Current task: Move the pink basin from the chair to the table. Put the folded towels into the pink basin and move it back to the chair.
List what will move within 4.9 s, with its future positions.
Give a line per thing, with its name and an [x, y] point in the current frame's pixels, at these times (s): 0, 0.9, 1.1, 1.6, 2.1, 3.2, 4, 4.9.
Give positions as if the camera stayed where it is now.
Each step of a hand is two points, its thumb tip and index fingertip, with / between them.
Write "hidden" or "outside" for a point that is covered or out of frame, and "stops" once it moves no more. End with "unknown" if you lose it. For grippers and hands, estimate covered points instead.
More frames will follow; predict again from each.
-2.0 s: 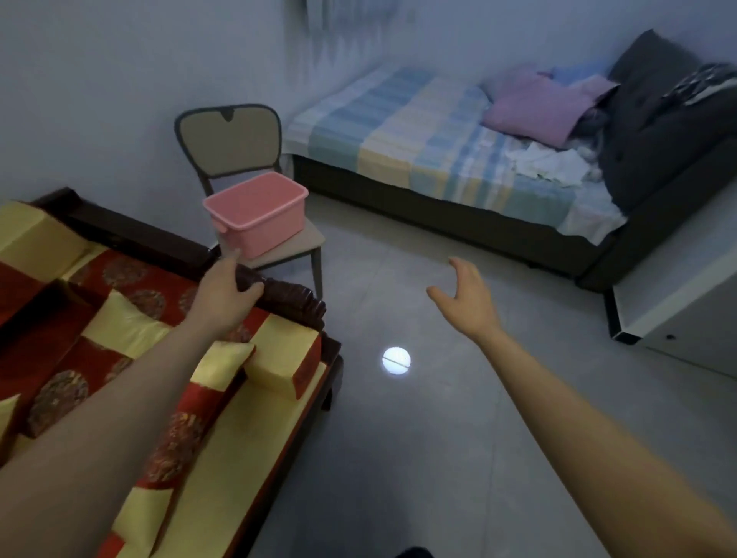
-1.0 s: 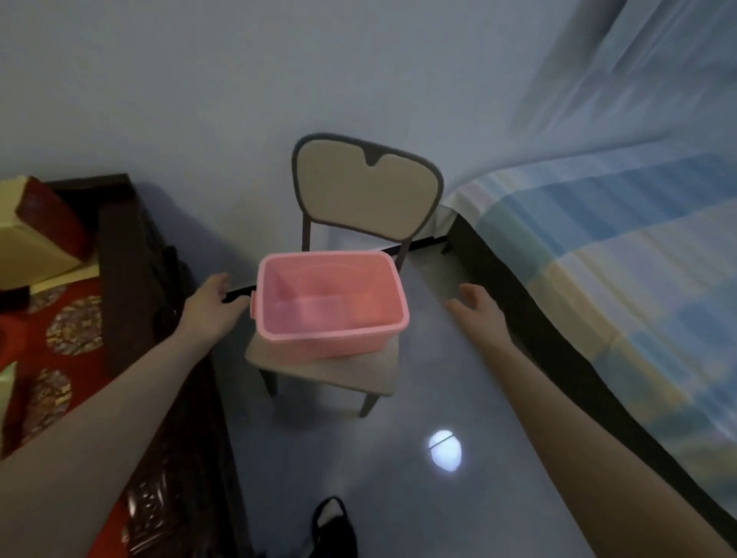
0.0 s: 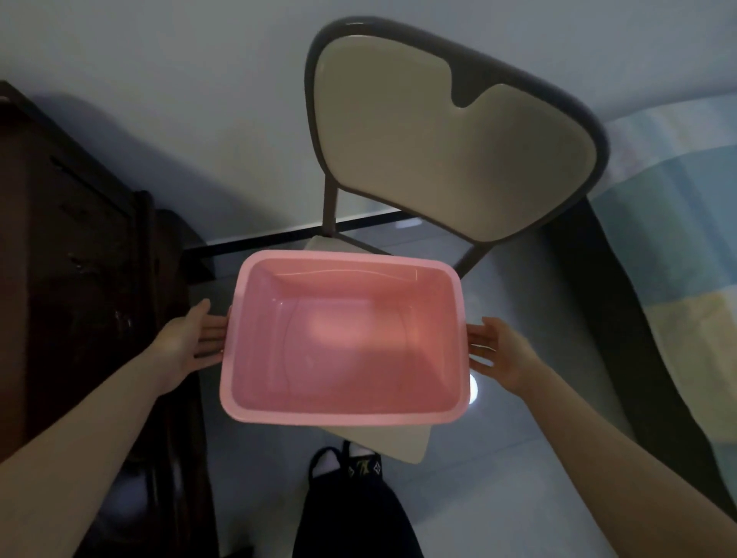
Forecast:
pink plastic basin: [346, 338] [128, 389] outside hidden hidden hidden hidden hidden
right hand: [482, 323]/[463, 332] [333, 255]/[329, 258] outside unknown

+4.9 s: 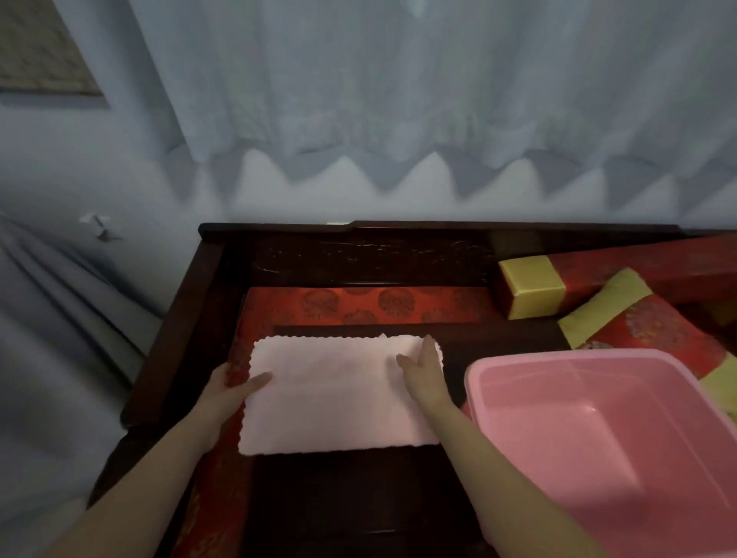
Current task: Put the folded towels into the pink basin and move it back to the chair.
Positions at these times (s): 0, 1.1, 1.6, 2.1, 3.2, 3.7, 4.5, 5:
pink plastic basin: [605, 454] [605, 454] [605, 454] [605, 454] [605, 454] [605, 454] [613, 459] outside
stack of folded towels: [340, 394] [322, 396] [318, 372] [520, 336] [547, 461] [551, 462] [572, 465] outside
left hand: [273, 373]/[241, 359] [250, 377]/[256, 386] [241, 351]/[258, 354] [519, 356]/[472, 334] [514, 446]/[485, 403] [522, 445]/[509, 403] [484, 423]/[484, 442] [694, 438]/[667, 430]
right hand: [402, 357]/[427, 336] [376, 367]/[382, 369] [380, 341]/[388, 350] [683, 325]/[693, 353] [635, 425]/[630, 399] [662, 425]/[640, 396] [728, 416]/[734, 420] outside

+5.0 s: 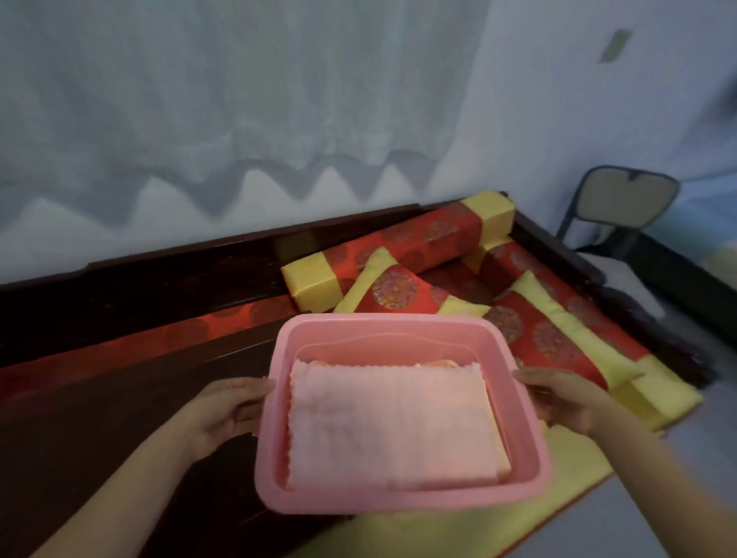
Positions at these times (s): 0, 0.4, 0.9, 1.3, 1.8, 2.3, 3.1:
pink plastic basin: [400, 412] [644, 433] outside outside outside [688, 249] [617, 260]
stack of folded towels: [394, 426] [649, 445] outside outside outside [704, 247] [630, 255]
left hand: [276, 392]/[282, 390] [534, 357]/[527, 355] [721, 351]/[704, 352] outside outside [665, 234]/[663, 234] [595, 249]/[593, 250]
right hand: [510, 380]/[507, 378] outside outside outside outside outside/[736, 237] [655, 244]/[654, 243]

